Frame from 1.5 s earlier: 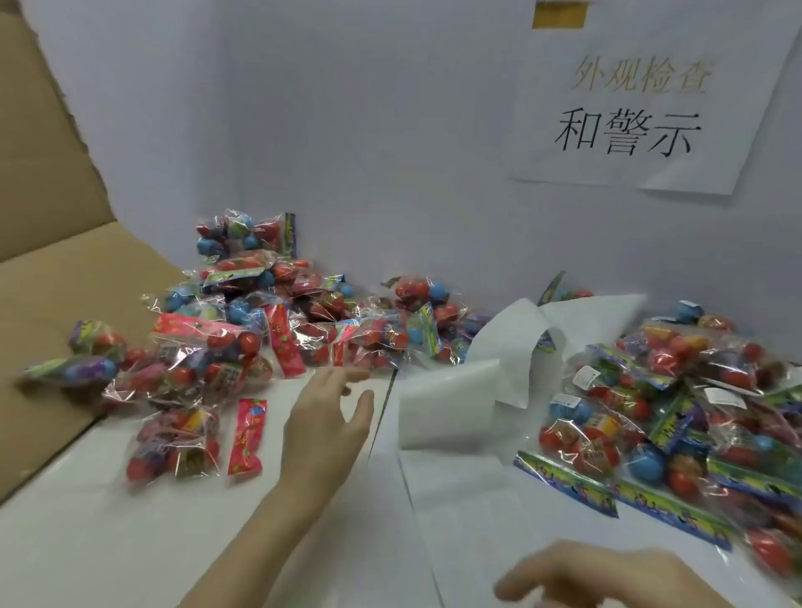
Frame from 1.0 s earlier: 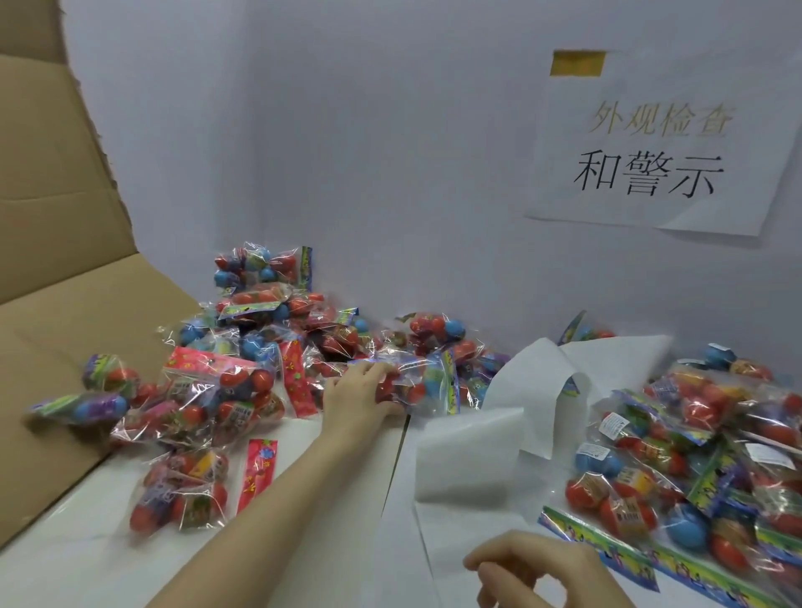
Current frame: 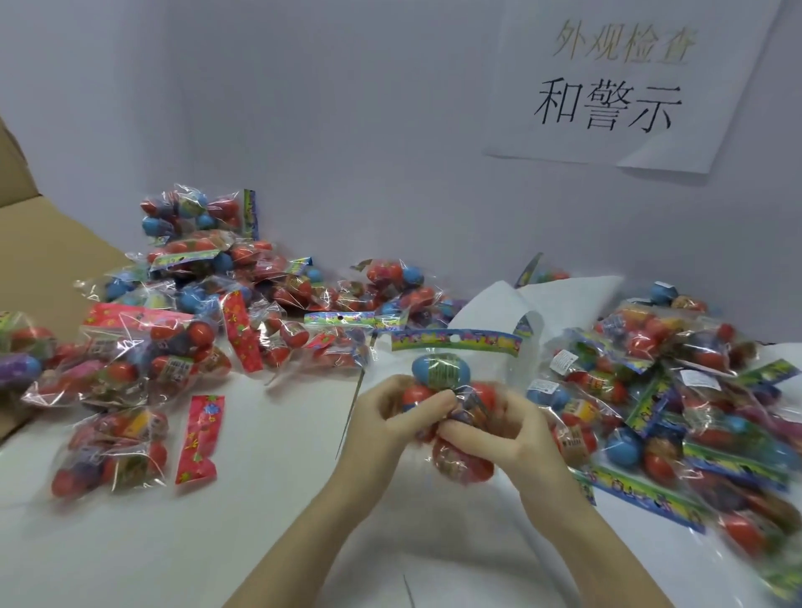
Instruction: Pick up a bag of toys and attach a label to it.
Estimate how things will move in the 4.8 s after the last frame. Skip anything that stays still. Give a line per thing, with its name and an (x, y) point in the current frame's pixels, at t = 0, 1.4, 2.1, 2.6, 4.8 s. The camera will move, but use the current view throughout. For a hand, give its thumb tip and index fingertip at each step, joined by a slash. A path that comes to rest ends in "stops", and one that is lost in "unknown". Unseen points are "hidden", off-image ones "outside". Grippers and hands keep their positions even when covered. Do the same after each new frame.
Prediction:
bag of toy eggs with blue-green header: (451, 401) (432, 418) (507, 354) (416, 353) (398, 357)
left hand: (459, 408)/(454, 397) (431, 383)/(425, 376) (432, 373)/(418, 351) (424, 386)/(432, 366) (427, 391)/(429, 363)
right hand: (430, 440)/(437, 388) (427, 453)/(409, 436) (459, 395)/(500, 344) (455, 408)/(463, 365) (464, 403)/(471, 365)

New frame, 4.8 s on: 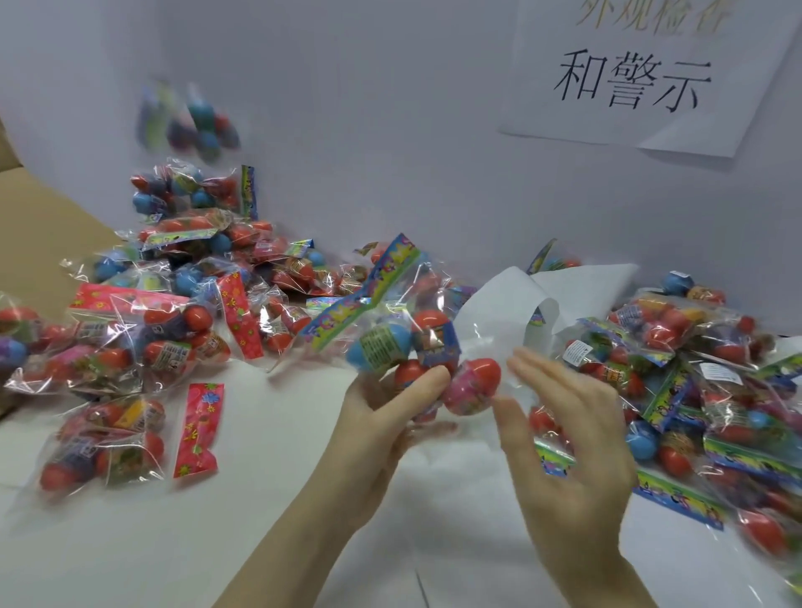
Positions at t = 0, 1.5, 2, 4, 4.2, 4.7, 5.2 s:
bag of toy eggs with blue-green header: (407, 345) (518, 327) (344, 310) hidden hidden (325, 310) (333, 316)
white sheet of warning labels: (470, 420) (470, 420) (470, 420) hidden hidden (426, 404) (436, 412)
left hand: (447, 383)/(446, 353) (427, 359)/(409, 346) (357, 345)/(368, 322) unknown
right hand: (492, 397)/(499, 357) (540, 366)/(577, 349) (524, 357)/(518, 355) unknown

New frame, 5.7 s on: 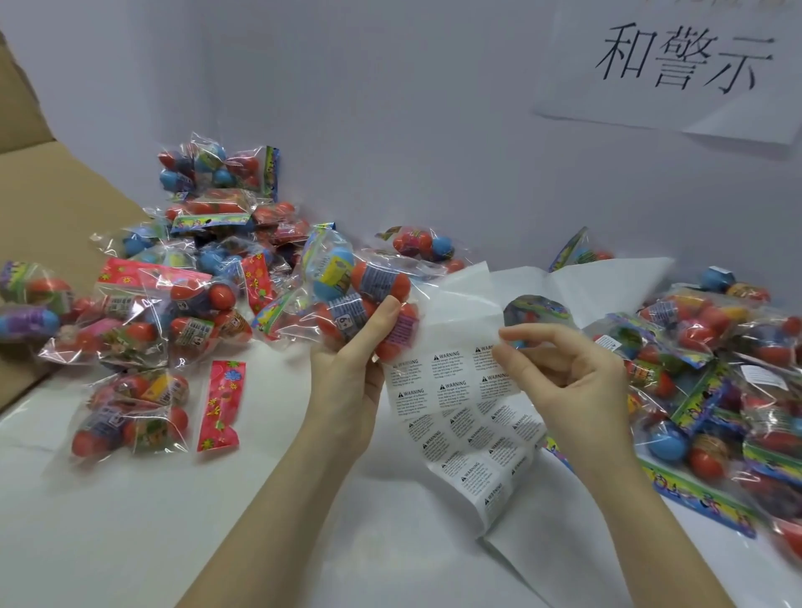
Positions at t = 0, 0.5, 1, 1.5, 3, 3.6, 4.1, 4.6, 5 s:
bag of toy eggs with blue-green header: (357, 301) (356, 307) (358, 330) (372, 337) (439, 343) (427, 326) (427, 322) (428, 317) (438, 320)
white sheet of warning labels: (459, 401) (456, 402) (457, 403) (468, 399) (453, 429) stops
small white warning label: (486, 357) (482, 357) (483, 357) (492, 352) (535, 321) (565, 312) (489, 352) (475, 352) (480, 361)
left hand: (397, 306)/(398, 285) (398, 309)/(400, 295) (387, 309)/(395, 310) (395, 314)/(405, 314) (480, 347)/(480, 337) (448, 325)/(463, 330) (460, 327)/(483, 328) (482, 367)/(478, 347) (470, 371)/(478, 357)
right hand: (486, 350)/(496, 341) (490, 352)/(492, 348) (510, 338)/(499, 346) (514, 334)/(511, 333) (489, 369)/(541, 302) (578, 313)/(596, 299) (482, 349)/(497, 337) (472, 346)/(485, 313) (509, 336)/(457, 338)

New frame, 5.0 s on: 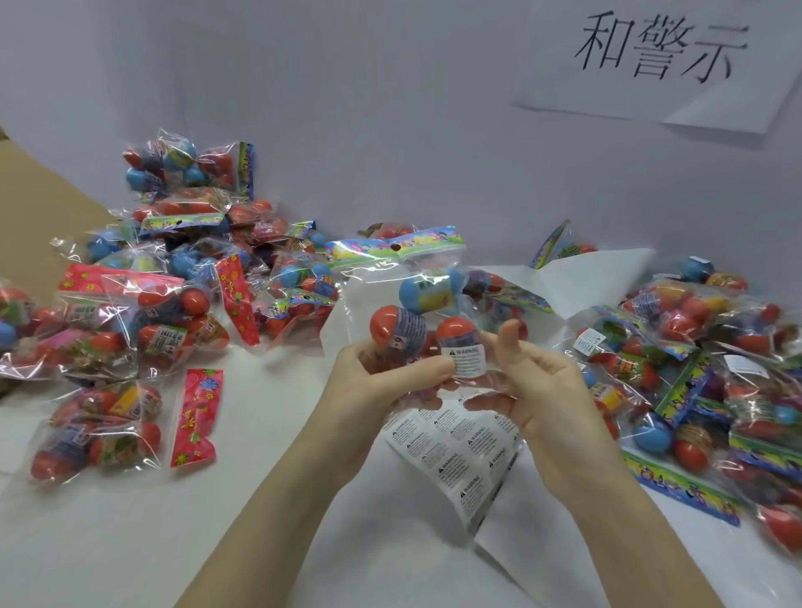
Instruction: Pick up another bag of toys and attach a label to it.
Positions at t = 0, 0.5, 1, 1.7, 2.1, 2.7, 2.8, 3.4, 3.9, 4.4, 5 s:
bag of toy eggs with blue-green header: (420, 320) (723, 263) (713, 304) stops
bag of toy eggs with red floral header: (113, 429) (113, 429) (113, 429) (365, 329) (438, 337) (450, 408) (453, 413) (500, 329) (435, 318) (474, 307) (433, 323)
small white warning label: (465, 361) (695, 254) (710, 272) stops
left hand: (455, 372)/(463, 356) (361, 300)/(340, 294) (202, 402)/(197, 356) (342, 316)/(357, 281) (375, 316)/(381, 280) (460, 353)/(471, 359) (463, 336)/(471, 366) (420, 328)/(444, 296) (438, 334)/(446, 339) (442, 350)/(459, 354) (429, 330)/(450, 358)
right hand: (493, 335)/(441, 338) (657, 284)/(577, 276) (499, 329)/(502, 307) (461, 329)/(439, 331) (452, 374)/(503, 301) (445, 363)/(443, 352) (463, 371)/(452, 352) (484, 346)/(483, 327) (481, 386)/(461, 315) (470, 362)/(469, 321) (462, 356)/(447, 327)

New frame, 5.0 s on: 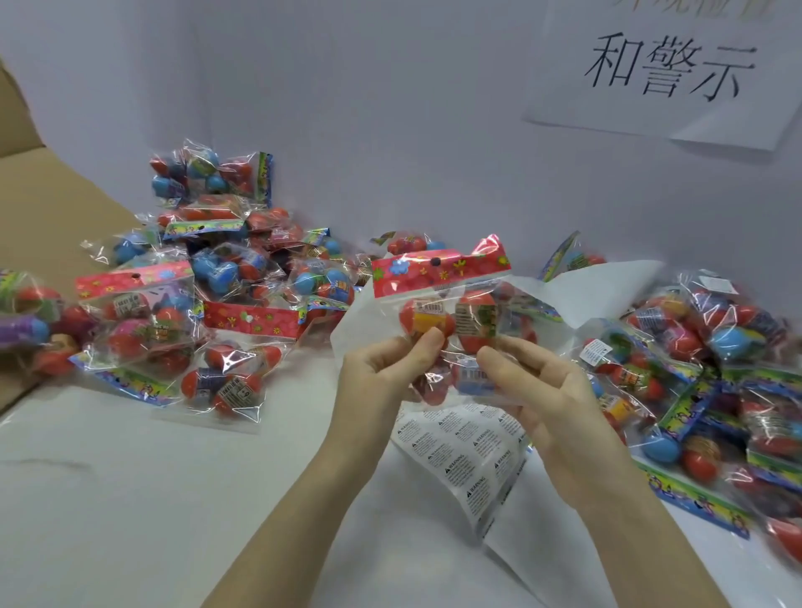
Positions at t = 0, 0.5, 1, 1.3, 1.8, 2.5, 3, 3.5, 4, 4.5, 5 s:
bag of toy eggs with red floral header: (451, 326) (409, 306) (414, 313) (412, 315) (371, 293) (339, 292) (347, 284) (363, 293) (366, 299) (369, 308) (376, 313)
white sheet of warning labels: (457, 436) (457, 436) (457, 436) (457, 436) (457, 436) (450, 393) (462, 387) (444, 417) (433, 418) (436, 431) (425, 432)
small white warning label: hidden hidden hidden hidden hidden (468, 350) (508, 326) (493, 347) (480, 366) (469, 382) hidden
left hand: (443, 334)/(463, 362) (446, 332)/(448, 316) (449, 351)/(442, 329) (469, 358)/(457, 342) (433, 326)/(414, 319) (373, 317)/(373, 310) (380, 315)/(402, 289) (389, 306)/(419, 301) (382, 323)/(414, 307) (384, 330)/(427, 315) (395, 321)/(429, 316)
right hand: (475, 360)/(459, 332) (451, 369)/(477, 305) (501, 343)/(493, 334) (505, 353)/(497, 333) (488, 345)/(492, 333) (488, 399)/(482, 344) (484, 353)/(535, 285) (469, 352)/(471, 323) (473, 352)/(463, 322) (487, 381)/(446, 359) (485, 369)/(461, 369)

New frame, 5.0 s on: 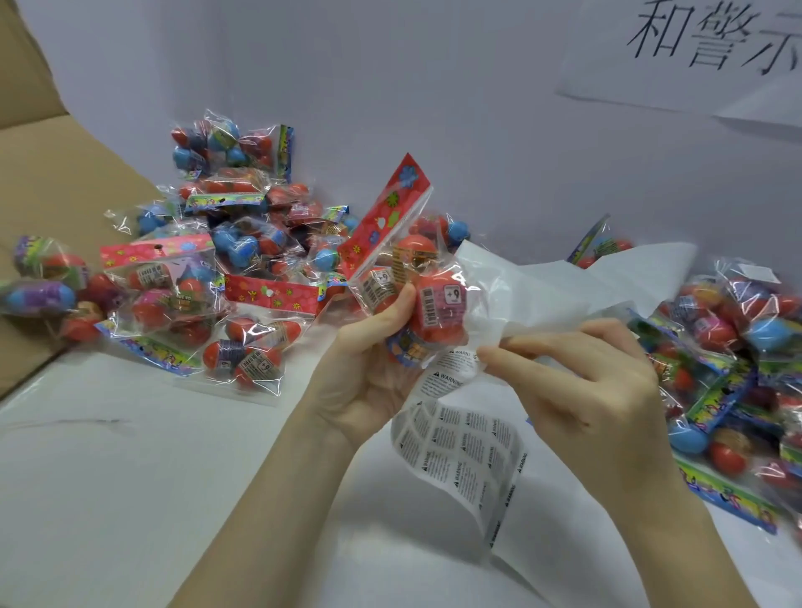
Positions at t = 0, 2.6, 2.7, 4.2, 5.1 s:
bag of toy eggs with red floral header: (411, 282) (402, 276) (406, 277) (458, 291) (434, 288)
white sheet of warning labels: (457, 407) (482, 417) (483, 417) (468, 420) (468, 420)
small white warning label: hidden hidden hidden (557, 316) (484, 325)
left hand: (427, 293)/(459, 292) (410, 301)/(437, 288) (408, 301)/(439, 288) (477, 328)/(508, 307) (473, 320)/(473, 308)

